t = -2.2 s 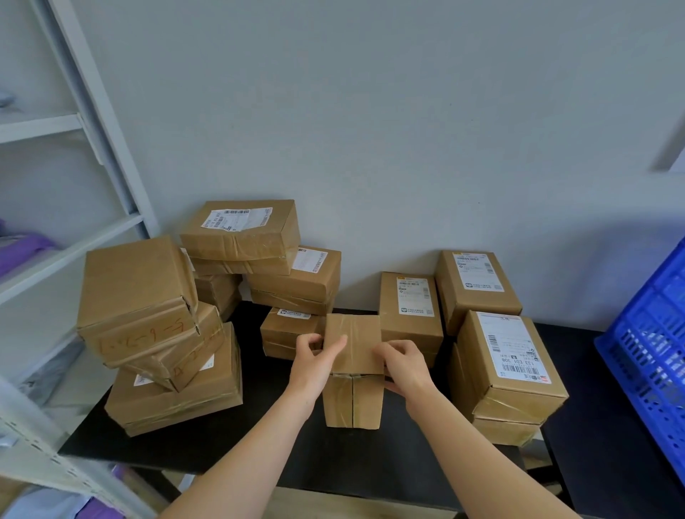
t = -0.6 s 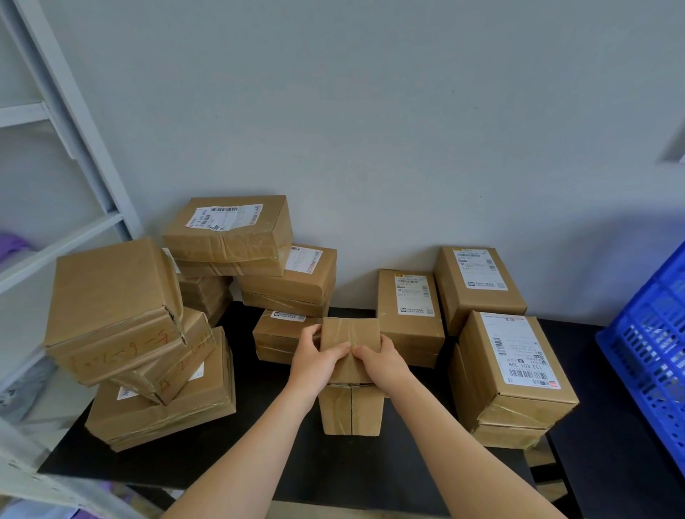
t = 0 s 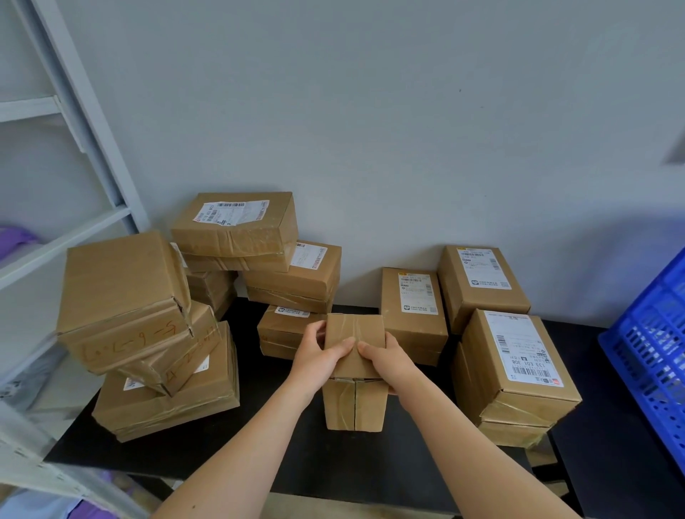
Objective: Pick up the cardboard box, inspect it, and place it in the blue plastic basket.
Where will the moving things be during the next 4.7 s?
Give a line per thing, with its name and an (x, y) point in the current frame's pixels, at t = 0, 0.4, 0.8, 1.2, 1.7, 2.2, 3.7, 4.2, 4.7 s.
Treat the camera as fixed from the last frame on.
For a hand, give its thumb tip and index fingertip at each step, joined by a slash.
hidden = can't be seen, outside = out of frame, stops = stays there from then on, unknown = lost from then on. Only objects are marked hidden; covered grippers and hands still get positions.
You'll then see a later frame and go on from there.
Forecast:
small cardboard box with blue-marked white label: (355, 369) (354, 368) (352, 368) (357, 365) (355, 361) (354, 381) (350, 378) (350, 379) (341, 383)
left hand: (353, 335)/(328, 317) (314, 357)/(316, 345) (334, 419)/(331, 390) (351, 391)/(331, 368) (349, 355)/(330, 354) (330, 336)/(327, 349) (345, 340)/(324, 316) (344, 340)/(325, 317) (296, 335)/(303, 326)
right hand: (355, 341)/(377, 332) (400, 353)/(402, 348) (384, 411)/(382, 382) (372, 419)/(385, 364) (359, 417)/(377, 346) (375, 361)/(385, 339) (356, 346)/(372, 342) (356, 346)/(371, 345) (310, 369)/(362, 314)

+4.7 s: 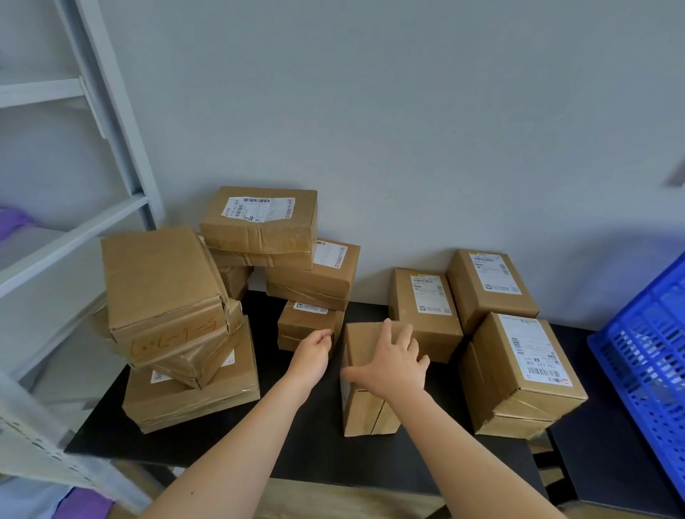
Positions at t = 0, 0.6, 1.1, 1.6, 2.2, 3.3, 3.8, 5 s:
small cardboard box with blue-marked white label: (372, 380) (394, 358) (422, 306) (426, 278) (435, 277) stops
left hand: (326, 333)/(330, 324) (354, 339)/(338, 325) (414, 294)/(388, 310) (419, 260)/(403, 261) (427, 255)/(423, 258) (430, 258)/(421, 271) (429, 252)/(417, 242) (191, 252)/(188, 233)
right hand: (341, 366)/(389, 314) (401, 335)/(451, 308) (456, 301)/(515, 316) (469, 281)/(481, 275) (479, 265)/(480, 260) (495, 278)/(511, 273) (475, 252)/(473, 246) (211, 267)/(227, 251)

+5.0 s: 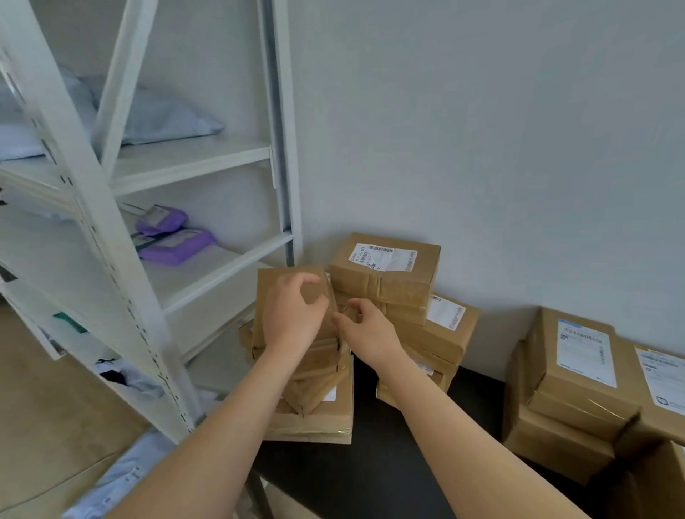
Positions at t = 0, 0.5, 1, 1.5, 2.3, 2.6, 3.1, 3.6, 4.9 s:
cardboard box with red handwriting and loose flap: (299, 319) (306, 315) (344, 304) (439, 350) (471, 469) (461, 492) (460, 497) (460, 494) (460, 482)
left hand: (319, 293)/(320, 276) (283, 302)/(262, 303) (303, 285)/(309, 297) (410, 344)/(409, 343) (482, 444)/(450, 433) (476, 462)/(441, 443) (471, 468)/(434, 427) (469, 469)/(433, 428) (456, 426)/(428, 421)
right hand: (333, 309)/(347, 295) (300, 321)/(329, 303) (331, 322)/(370, 302) (439, 373)/(446, 360) (490, 468)/(508, 461) (482, 474)/(520, 476) (480, 481)/(518, 480) (479, 480)/(516, 481) (493, 486)/(517, 482)

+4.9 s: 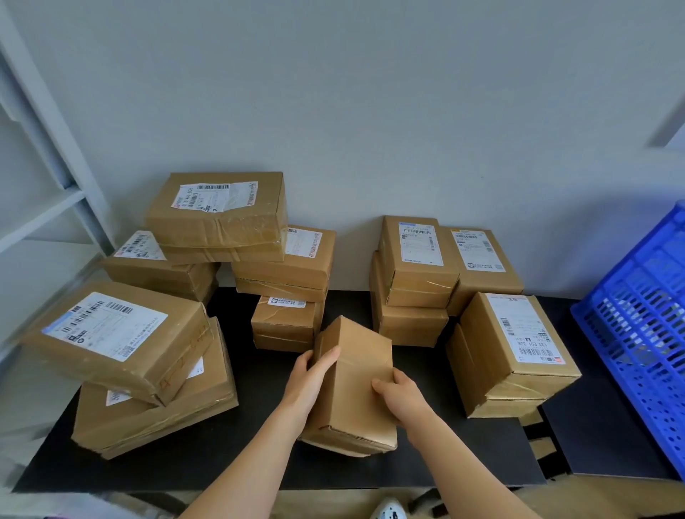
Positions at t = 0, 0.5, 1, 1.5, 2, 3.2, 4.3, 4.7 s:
cardboard box with red handwriting and loose flap: (351, 386) (352, 387) (370, 383) (369, 384) (369, 385) (366, 382) (359, 392) (365, 397)
left hand: (334, 344)/(311, 349) (341, 347)/(316, 341) (360, 349)/(334, 336) (361, 354)/(341, 343) (361, 355)/(340, 344) (335, 344)/(341, 345) (347, 378)/(313, 365) (362, 383)/(320, 363)
right hand: (372, 379)/(390, 367) (374, 361)/(379, 355) (368, 355)/(387, 345) (368, 360)/(392, 347) (367, 361)/(392, 346) (369, 355)/(403, 333) (362, 384)/(392, 358) (374, 385)/(400, 365)

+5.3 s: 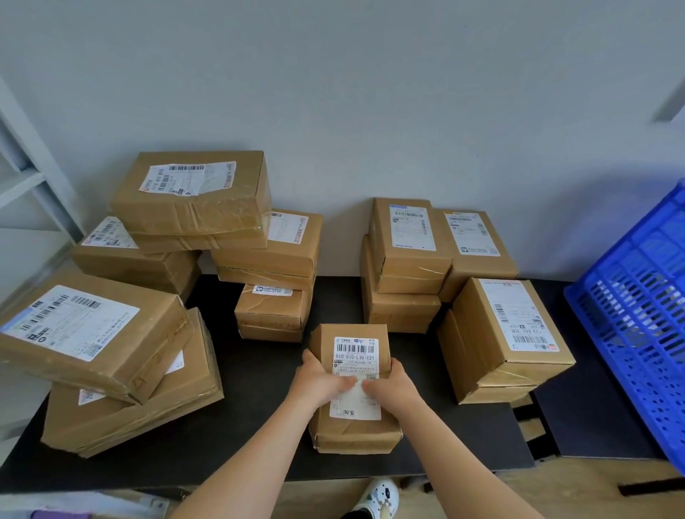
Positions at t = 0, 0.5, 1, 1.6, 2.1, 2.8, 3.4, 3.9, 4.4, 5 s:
cardboard box with red handwriting and loose flap: (354, 387) (355, 387) (353, 388) (356, 387) (358, 384) (348, 375) (350, 382) (351, 379) (361, 380) (361, 379)
left hand: (352, 378)/(306, 350) (351, 380)/(304, 351) (350, 383)/(301, 357) (349, 377)/(311, 371) (342, 365)/(306, 367) (338, 354)/(303, 349) (344, 348)/(304, 345) (343, 351)/(320, 338) (355, 359)/(329, 338) (355, 360)/(334, 344)
right hand: (364, 382)/(390, 357) (364, 382)/(391, 357) (365, 382)/(392, 356) (363, 377)/(394, 348) (371, 370)/(398, 342) (362, 365)/(387, 330) (349, 357)/(373, 333) (349, 363)/(370, 346) (358, 368)/(378, 349) (360, 372)/(376, 361)

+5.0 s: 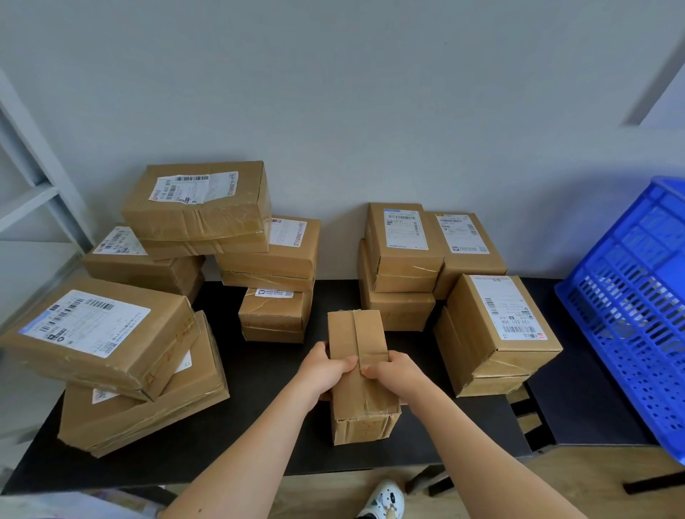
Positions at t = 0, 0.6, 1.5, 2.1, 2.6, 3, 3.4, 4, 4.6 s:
cardboard box with red handwriting and loose flap: (361, 375) (358, 374) (349, 350) (351, 350) (363, 347) stops
left hand: (354, 356)/(333, 342) (351, 349)/(330, 345) (308, 307)/(308, 319) (346, 330)/(321, 324) (365, 329)/(335, 318) (365, 332)/(333, 319) (365, 333)/(334, 320) (360, 322)/(332, 325) (330, 388)/(328, 363)
right hand: (359, 367)/(374, 357) (356, 363)/(365, 361) (375, 318)/(378, 324) (356, 337)/(379, 333) (368, 336)/(383, 330) (368, 339)/(382, 333) (368, 340)/(380, 335) (368, 339)/(380, 337) (391, 401)/(384, 375)

